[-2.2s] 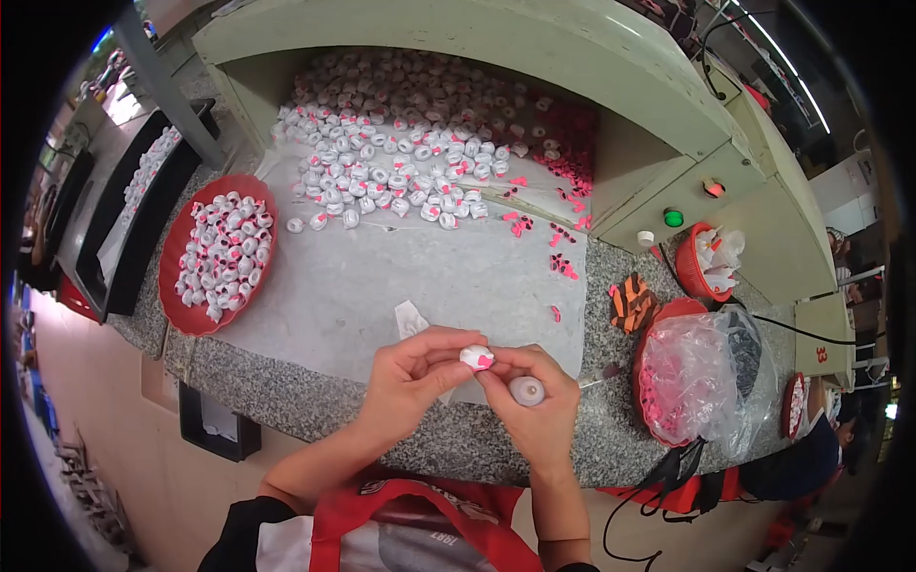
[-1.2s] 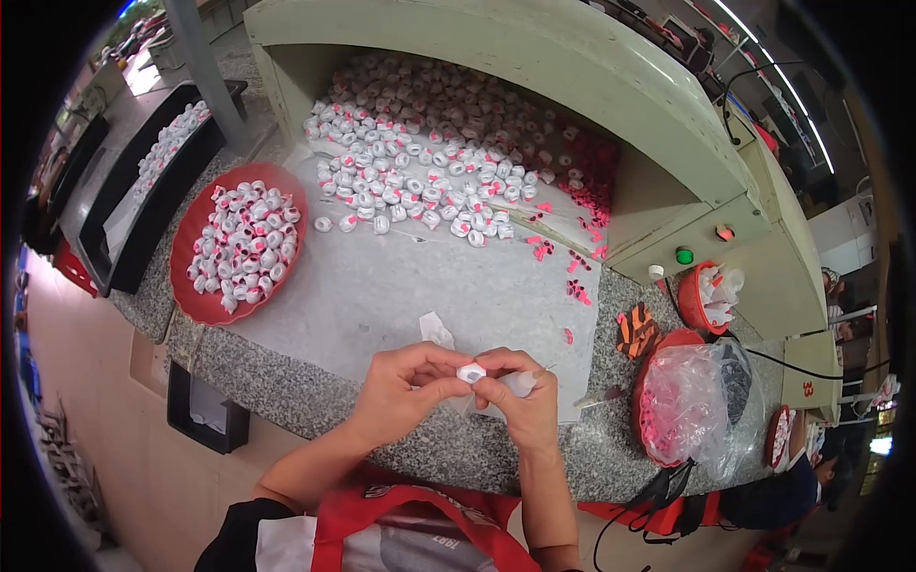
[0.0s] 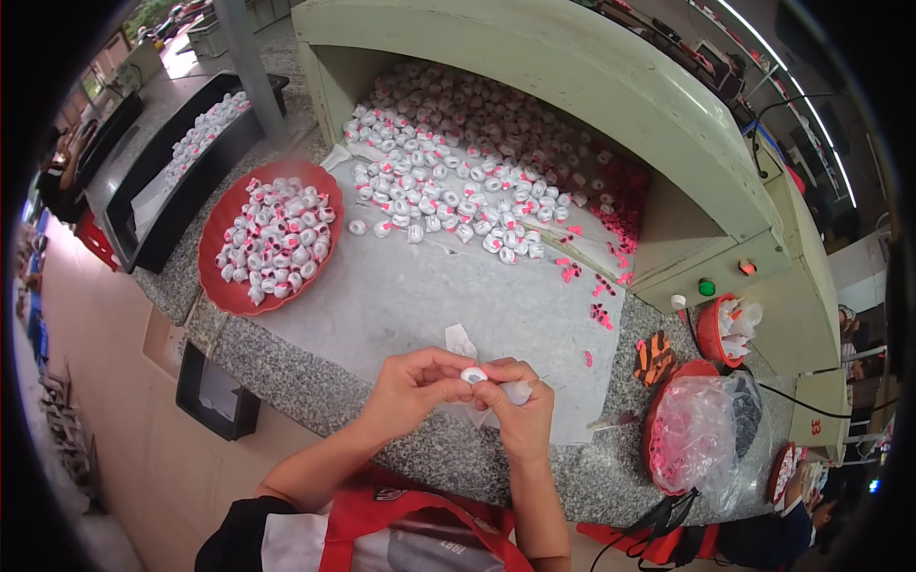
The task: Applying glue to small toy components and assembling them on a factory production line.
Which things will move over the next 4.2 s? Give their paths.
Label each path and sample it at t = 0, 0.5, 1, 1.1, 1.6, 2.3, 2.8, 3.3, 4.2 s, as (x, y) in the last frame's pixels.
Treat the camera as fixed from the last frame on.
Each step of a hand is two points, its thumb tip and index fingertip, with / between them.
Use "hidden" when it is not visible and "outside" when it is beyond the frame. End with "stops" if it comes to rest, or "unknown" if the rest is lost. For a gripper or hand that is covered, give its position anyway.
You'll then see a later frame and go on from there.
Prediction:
translucent glue bottle: (517, 390) (516, 394) (565, 386) (579, 395) (566, 448) (559, 450) (563, 451) (572, 451) (591, 362)
white toy head with pink bow: hidden hidden (501, 339) (515, 350) (513, 363) (510, 366) stops
left hand: (462, 385)/(469, 364) (353, 235)/(349, 214) (483, 342)/(506, 311) (497, 348)/(522, 324) (505, 382)/(514, 341) (506, 383)/(513, 350) stops
right hand: (477, 383)/(484, 373) (478, 386)/(490, 373) (543, 396)/(574, 369) (564, 400)/(588, 376) (549, 444)/(574, 424) (544, 440)/(558, 426) (544, 439)/(560, 425) (555, 442)/(573, 428) (580, 359)/(586, 352)

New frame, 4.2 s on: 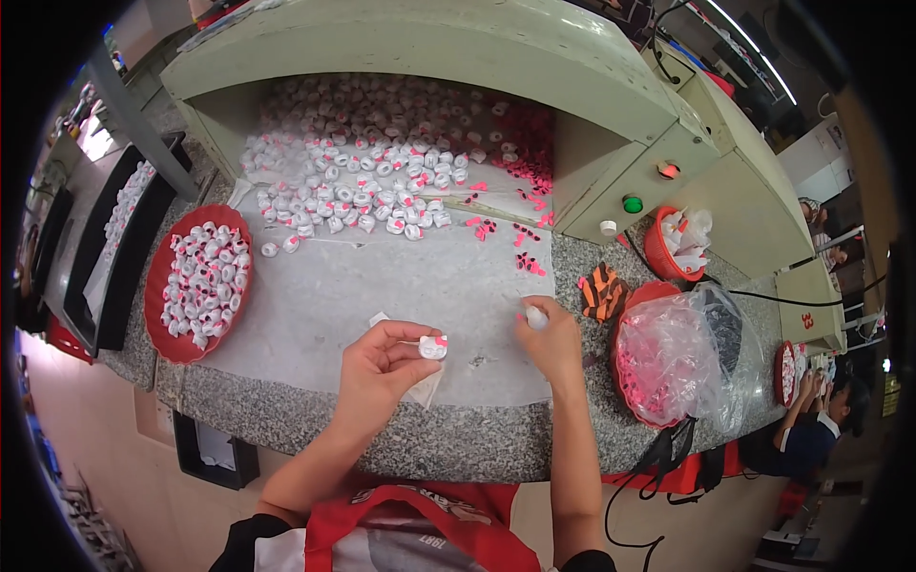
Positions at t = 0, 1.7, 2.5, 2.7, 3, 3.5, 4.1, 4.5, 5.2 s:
translucent glue bottle: (535, 316) (493, 366) (442, 360) (449, 363) (473, 375) (487, 350) (514, 418) stops
white toy head with pink bow: (432, 346) (437, 353) (390, 349) (303, 295) hidden hidden hidden hidden hidden
white toy head with pink bow: hidden hidden hidden hidden hidden (399, 282) (429, 341) stops
left hand: (434, 362)/(429, 330) (425, 359)/(427, 336) (385, 360)/(386, 336) (297, 308)/(292, 289) (351, 225)/(348, 207) (381, 288)/(396, 265) (432, 360)/(430, 315) stops
right hand: (522, 316)/(529, 307) (451, 357)/(453, 342) (402, 357)/(400, 341) (417, 353)/(419, 344) (440, 365)/(443, 357) (474, 360)/(495, 321) (494, 413)/(512, 388) (495, 406)/(514, 384) (489, 410)/(506, 390)

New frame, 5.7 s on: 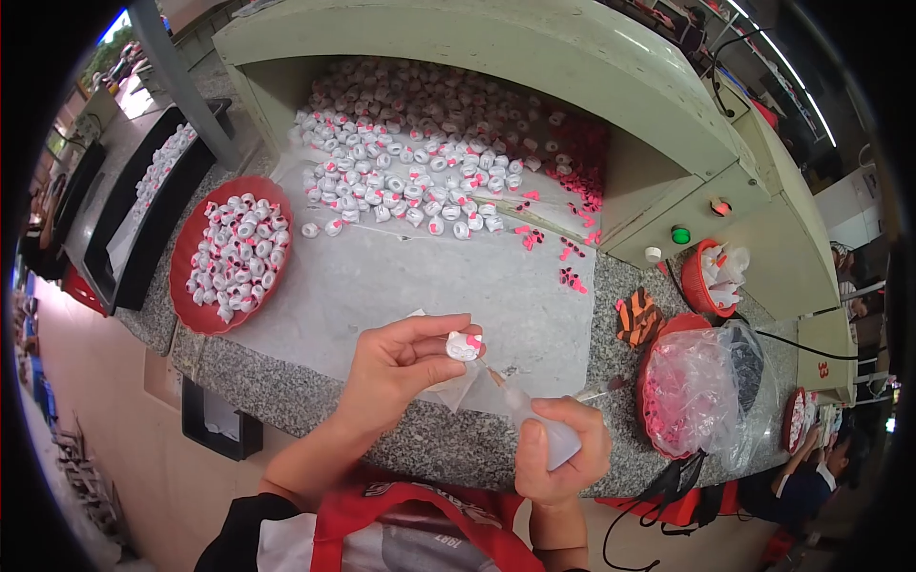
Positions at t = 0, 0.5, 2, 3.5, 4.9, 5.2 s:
translucent glue bottle: (545, 432) (594, 327) (535, 374) (531, 373) (522, 338) (544, 356)
white toy head with pink bow: (475, 348) (481, 348) (480, 349) (483, 359) (486, 323) (401, 279)
right hand: (528, 420)/(549, 401) (576, 321)/(586, 312) (487, 359)/(501, 352) (493, 369)/(497, 359) (501, 328)/(499, 329) (527, 339)/(540, 334)

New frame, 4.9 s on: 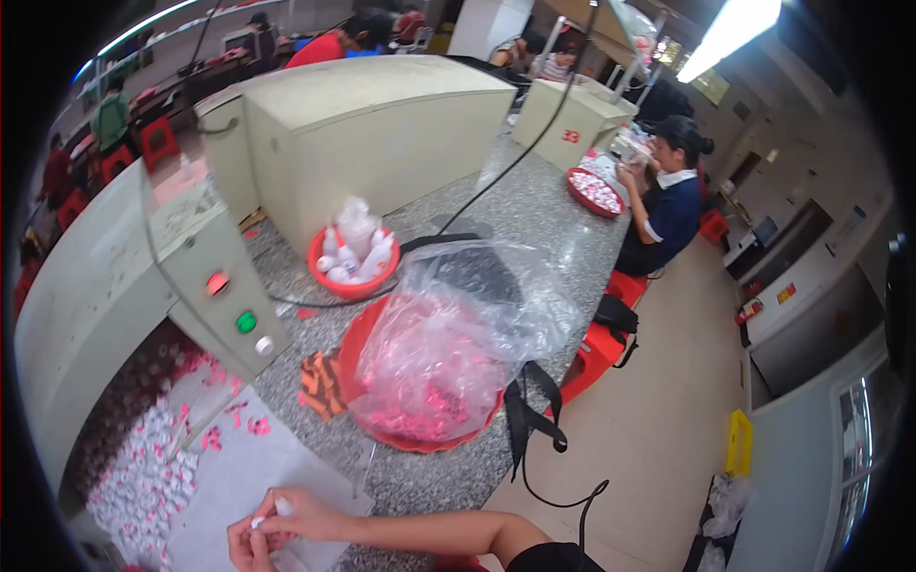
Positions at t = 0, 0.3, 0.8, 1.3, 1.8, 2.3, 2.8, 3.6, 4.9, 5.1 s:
translucent glue bottle: (283, 506) (307, 500) (323, 384) (286, 415) (329, 456) (280, 417) (300, 485) (265, 543) (835, 298) (821, 301)
white toy head with pink bow: (259, 523) (208, 550) hidden hidden hidden hidden hidden hidden hidden hidden
white toy head with pink bow: hidden hidden hidden hidden hidden hidden hidden (213, 524) (281, 494) (288, 491)
bunch of pink toy sunglasses: hidden hidden hidden (227, 356) (257, 429) (254, 454) stops
left hand: (257, 527)/(258, 520) (207, 563)/(200, 554) (183, 512)/(166, 496) (230, 367)/(224, 358) (257, 442)/(249, 428) (207, 477)/(197, 469) (212, 466)/(202, 451) (225, 539)/(201, 513) (284, 503)/(276, 482) (290, 497)/(283, 476)
right hand: (262, 522)/(267, 519) (285, 504)/(287, 490) (336, 386)/(331, 373) (277, 421)/(271, 409) (310, 462)/(304, 452) (272, 428)/(271, 409) (290, 495)/(276, 466) (256, 553)/(252, 517) (835, 287)/(834, 291) (820, 289)/(819, 293)

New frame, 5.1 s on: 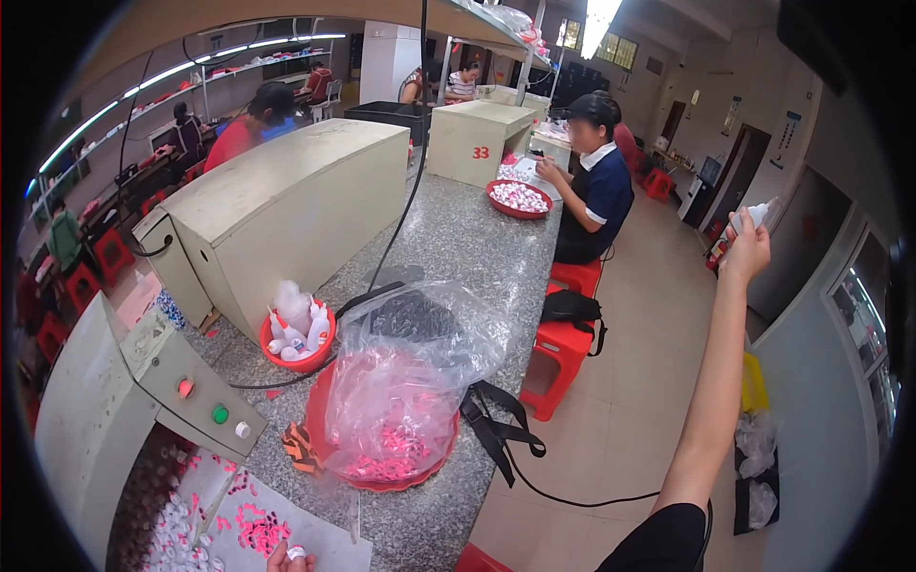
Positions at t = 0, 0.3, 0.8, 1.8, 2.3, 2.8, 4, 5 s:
translucent glue bottle: (751, 217) (727, 223) (613, 483) (308, 571) (297, 568) outside outside outside
white toy head with pink bow: (296, 553) (293, 552) (320, 563) outside outside hidden outside outside
left hand: (299, 558)/(288, 542) (299, 557)/(289, 541) (325, 568)/(311, 552) outside outside outside outside outside
right hand: (745, 206)/(748, 211) (722, 213)/(724, 216) (603, 500)/(613, 439) outside/(286, 565) outside/(278, 560) outside outside outside

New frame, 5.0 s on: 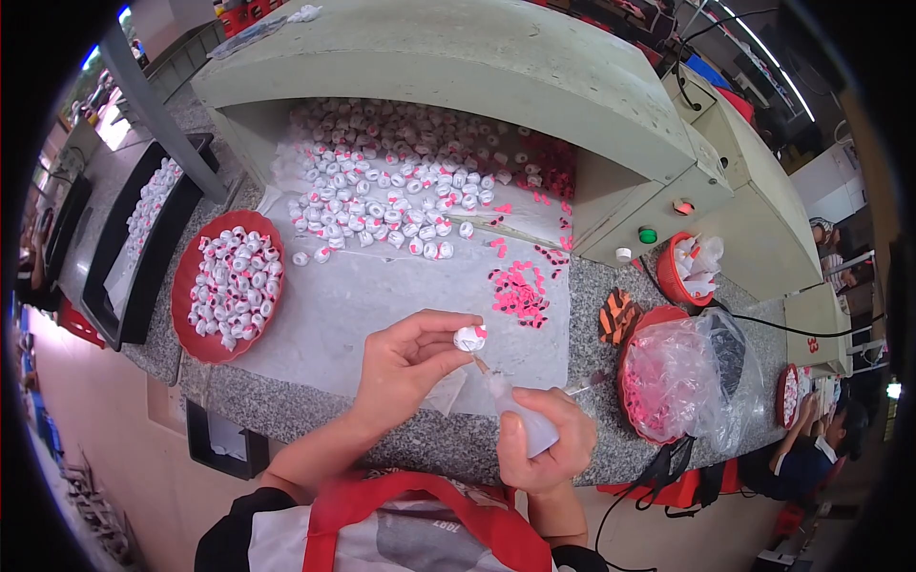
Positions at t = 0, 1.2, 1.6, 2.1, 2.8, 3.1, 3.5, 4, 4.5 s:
translucent glue bottle: (525, 422) (535, 419) (537, 427) (533, 353) (520, 318) (528, 318) (515, 317) (517, 314) (524, 337)
white toy head with pink bow: (471, 337) (466, 337) (467, 339) (444, 330) (435, 355) (455, 345) (435, 338) (429, 334) (437, 334)
left hand: (464, 355)/(469, 319) (461, 358)/(463, 320) (462, 359)/(463, 320) (438, 350)/(440, 322) (433, 368)/(434, 342) (447, 360)/(449, 329) (431, 354)/(430, 324) (425, 346)/(426, 319) (433, 348)/(432, 319)
right hand: (509, 411)/(529, 391) (517, 408)/(536, 388) (518, 415)/(537, 395) (520, 351)/(522, 346) (506, 316)/(517, 307) (512, 319)/(522, 313) (507, 315)/(515, 309) (512, 315)/(514, 307) (502, 341)/(506, 336)

